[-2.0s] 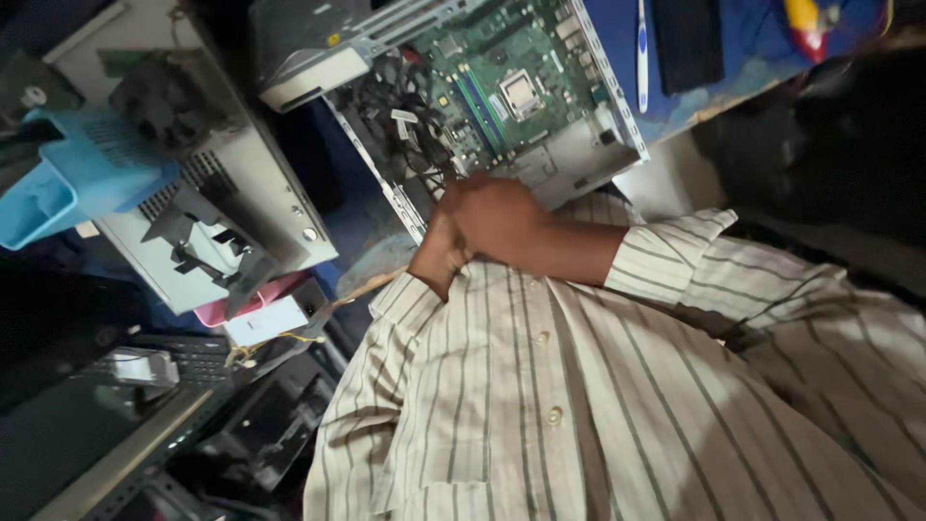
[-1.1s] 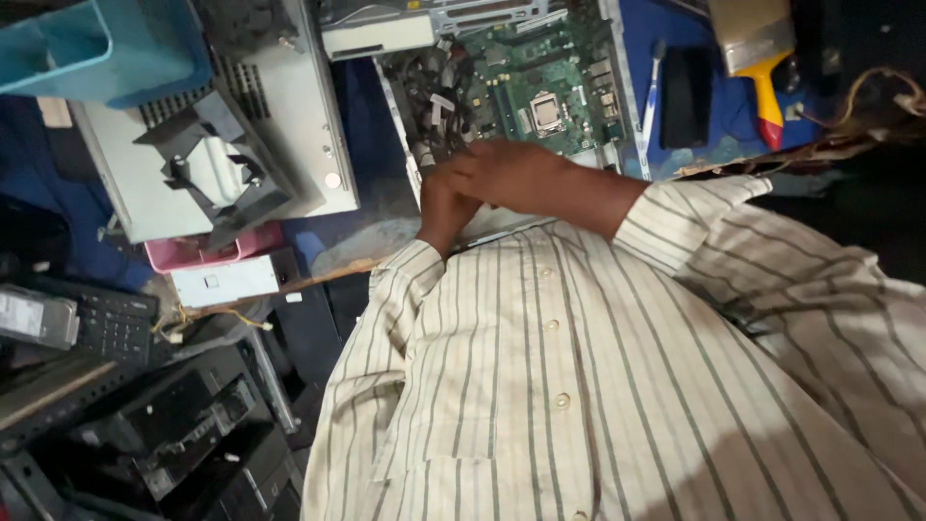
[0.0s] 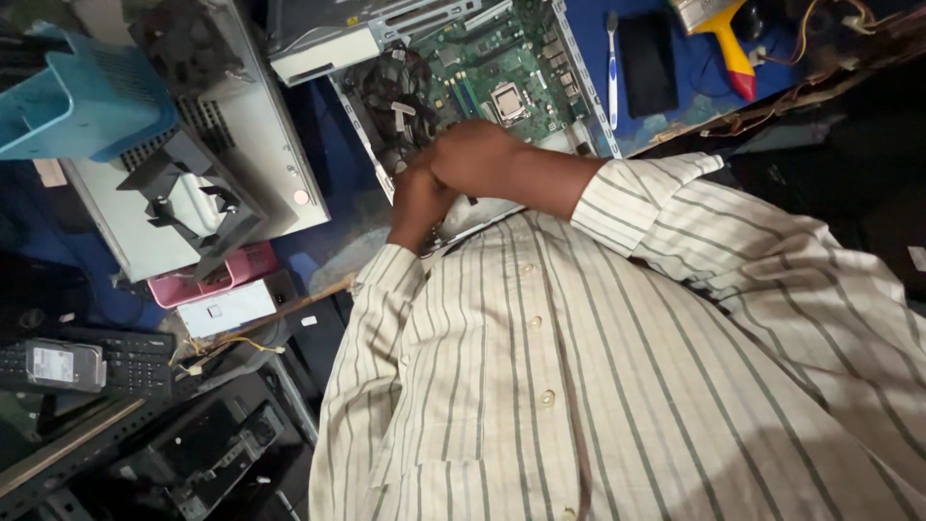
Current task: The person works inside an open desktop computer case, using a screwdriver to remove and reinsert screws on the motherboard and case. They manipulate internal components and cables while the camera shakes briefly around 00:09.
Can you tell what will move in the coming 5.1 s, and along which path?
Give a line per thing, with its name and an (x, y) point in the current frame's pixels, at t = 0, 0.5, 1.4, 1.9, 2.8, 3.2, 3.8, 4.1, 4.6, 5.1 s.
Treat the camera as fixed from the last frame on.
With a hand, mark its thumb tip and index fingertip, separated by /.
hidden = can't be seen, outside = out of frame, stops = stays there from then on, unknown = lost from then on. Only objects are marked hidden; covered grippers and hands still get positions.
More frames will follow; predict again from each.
screwdriver with blue and red handle: (438, 181) (438, 186) (437, 176) (438, 166) (441, 149) (442, 156) (459, 164) (456, 186) (437, 170) (439, 184)
left hand: (465, 182)/(452, 157) (471, 182)/(455, 163) (460, 180)/(448, 150) (458, 170)/(455, 146) (444, 147)/(434, 127) (458, 163)/(445, 142) (465, 174)/(452, 165) (470, 181)/(458, 162) (449, 175)/(433, 157) (458, 180)/(439, 153)
right hand: (455, 181)/(453, 174) (455, 197)/(465, 178) (451, 192)/(459, 179) (453, 166)/(445, 161) (443, 158)/(447, 131) (451, 163)/(445, 157) (457, 182)/(474, 157) (463, 185)/(445, 185) (436, 194)/(459, 168) (452, 180)/(428, 173)

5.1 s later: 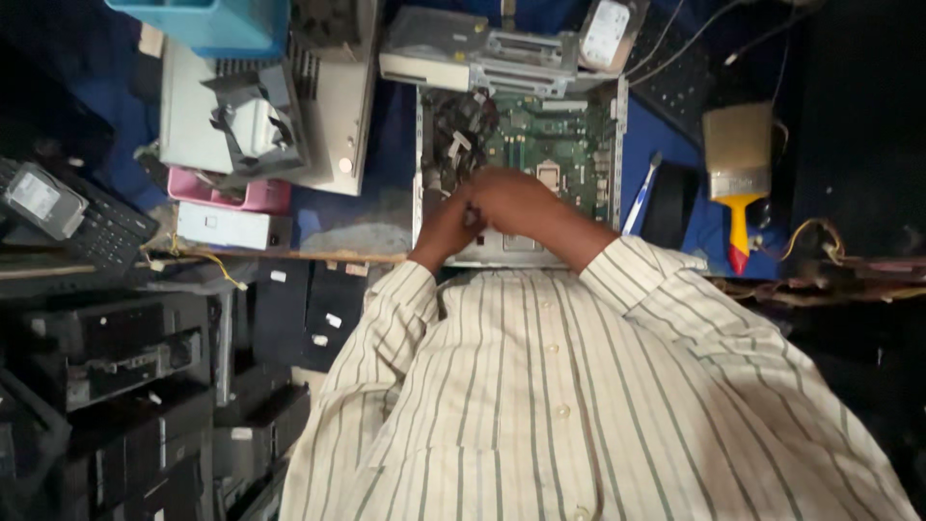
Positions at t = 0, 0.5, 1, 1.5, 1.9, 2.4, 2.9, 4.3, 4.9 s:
screwdriver with blue and red handle: (470, 211) (437, 203) (431, 228) (435, 228) (437, 226) (440, 223) (443, 219) (450, 151) (451, 151)
left hand: (485, 217)/(481, 187) (466, 208)/(451, 194) (460, 222)/(445, 213) (462, 224)/(448, 214) (464, 222)/(448, 212) (464, 219)/(449, 212) (468, 213)/(456, 205) (474, 146)/(464, 136) (476, 147)/(467, 138)
right hand: (485, 213)/(468, 198) (533, 201)/(524, 166) (507, 216)/(535, 220) (509, 203)/(527, 205) (508, 204)/(521, 204) (521, 204)/(525, 214) (569, 219)/(575, 221) stops

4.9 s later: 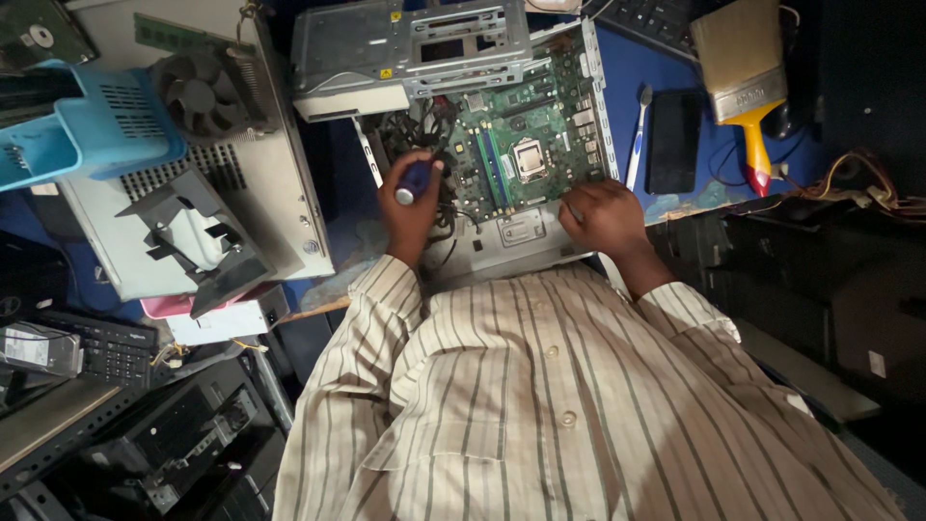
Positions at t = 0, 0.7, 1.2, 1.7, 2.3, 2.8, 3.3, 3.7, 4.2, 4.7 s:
screwdriver with blue and red handle: (415, 179) (419, 179) (413, 131) (426, 127) hidden hidden (418, 130) (406, 124) (409, 139) (411, 146)
left hand: (440, 165)/(427, 158) (444, 164)/(430, 155) (439, 130)/(425, 125) (449, 136)/(429, 119) (437, 136)/(433, 111) (433, 131)/(427, 118) (432, 135)/(419, 118) (412, 132)/(406, 102) (428, 131)/(419, 128) (427, 144)/(424, 127)
right hand: (565, 205)/(570, 204) (564, 204)/(571, 203) (562, 206)/(571, 208) (498, 167)/(502, 144) (423, 142)/(419, 113) (410, 137)/(419, 121) (408, 163)/(406, 128) (423, 141)/(405, 130) (427, 151)/(414, 139) (428, 155)/(425, 129)

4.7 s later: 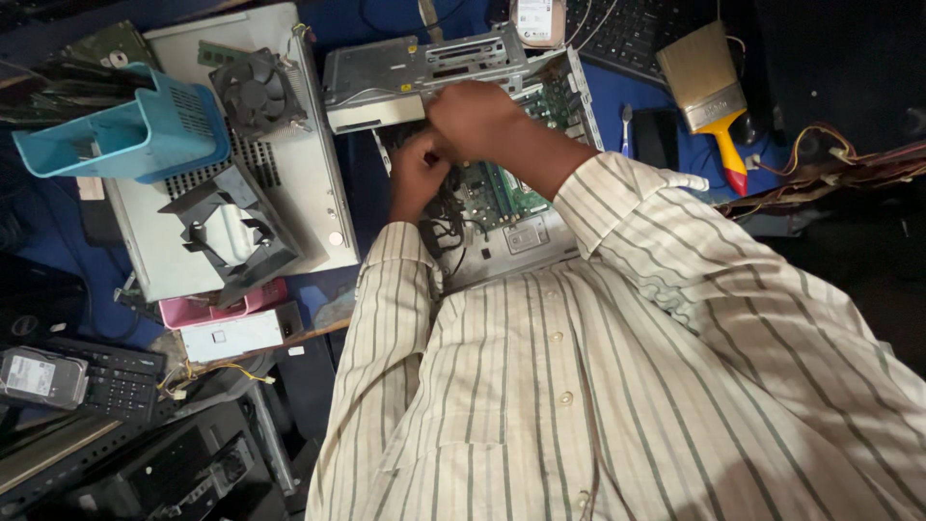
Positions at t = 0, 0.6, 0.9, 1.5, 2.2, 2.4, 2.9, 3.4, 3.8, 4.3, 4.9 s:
screwdriver with blue and red handle: (437, 151) (442, 145) (446, 141) (441, 144) (443, 144) (446, 141) (445, 146) (445, 145) (450, 139) stops
left hand: (449, 156)/(446, 141) (454, 152)/(446, 144) (457, 150)/(447, 145) (455, 153)/(451, 143) (457, 155)/(449, 137) (457, 153)/(449, 140) (463, 154)/(450, 147) (463, 154)/(452, 142) (457, 152)/(449, 122) (439, 149)/(438, 124) (450, 149)/(451, 125)
right hand: (453, 150)/(451, 129) (454, 152)/(440, 138) (458, 152)/(440, 130) (457, 150)/(449, 130) (458, 151)/(453, 129) (456, 152)/(443, 127) (463, 156)/(440, 143) (462, 157)/(444, 136) (461, 152)/(443, 130) (472, 145)/(462, 129) (466, 142)/(461, 128)

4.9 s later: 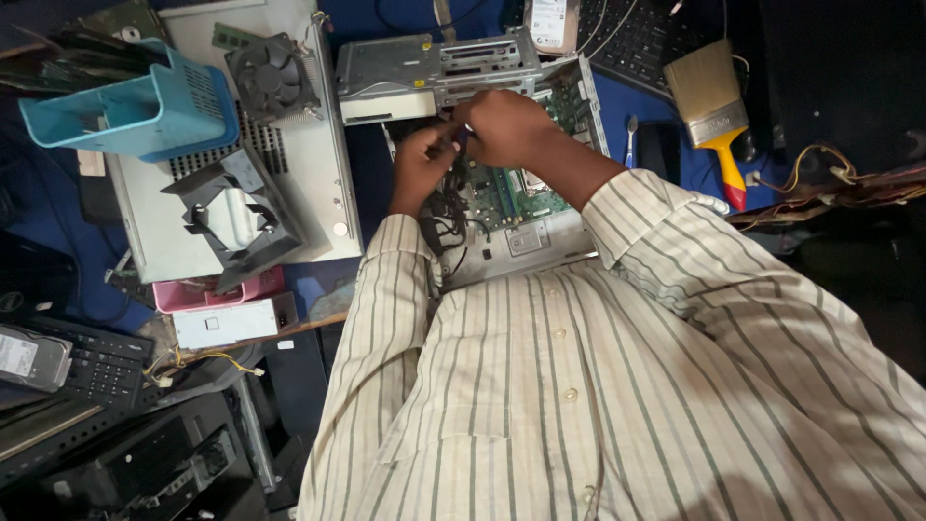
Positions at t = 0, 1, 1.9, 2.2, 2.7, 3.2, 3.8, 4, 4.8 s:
screwdriver with blue and red handle: (459, 135) (452, 148) (454, 142) (474, 141) (571, 216) (581, 238) (632, 237) (636, 236) (626, 229)
left hand: (453, 148)/(455, 124) (463, 155)/(456, 148) (452, 156)/(448, 126) (451, 146)/(449, 133) (459, 164)/(455, 158) (455, 164)/(451, 163) (456, 156)/(452, 158) (460, 156)/(448, 153) (484, 153)/(474, 149)
right hand: (471, 142)/(467, 127) (461, 152)/(441, 146) (466, 157)/(451, 131) (488, 152)/(477, 137) (591, 229)/(596, 206) (602, 254)/(604, 233) (647, 252)/(642, 228) (653, 249)/(649, 229) (648, 237)/(642, 216)

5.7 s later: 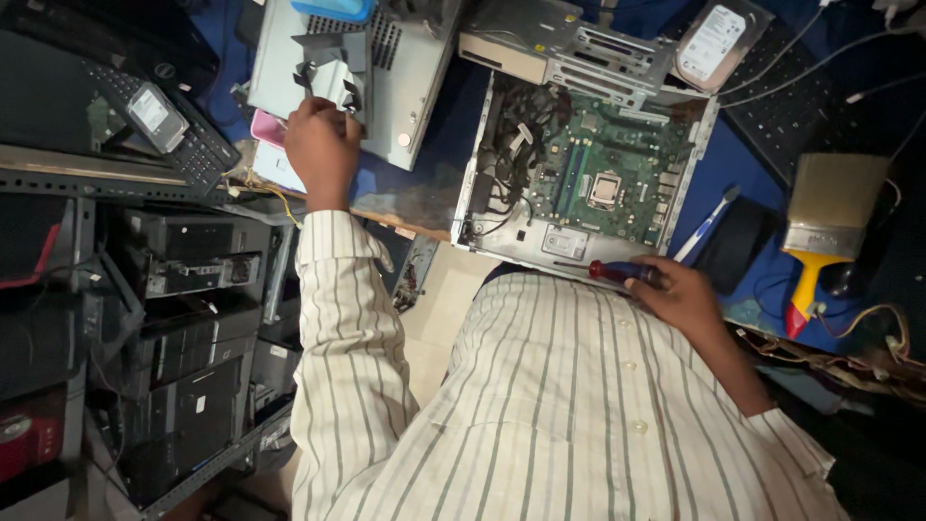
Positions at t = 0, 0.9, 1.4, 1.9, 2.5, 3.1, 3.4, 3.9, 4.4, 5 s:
screwdriver with blue and red handle: (608, 271) (623, 264) (641, 261) (704, 219) (737, 165) (738, 160) (735, 161) (731, 162) (727, 155) (719, 154)
left hand: (349, 118)/(347, 125) (495, 222)/(497, 206) (508, 231)/(510, 218) (523, 225)/(527, 213) (532, 221)/(537, 206) stops
right hand: (630, 284)/(633, 262) (649, 280)/(651, 268) (659, 278)/(665, 267) (718, 234)/(737, 223) (730, 161)/(756, 162) (736, 158)/(757, 158) (734, 159)/(756, 157) (726, 169)/(739, 160) (724, 151)/(736, 146) (717, 163)/(717, 155)

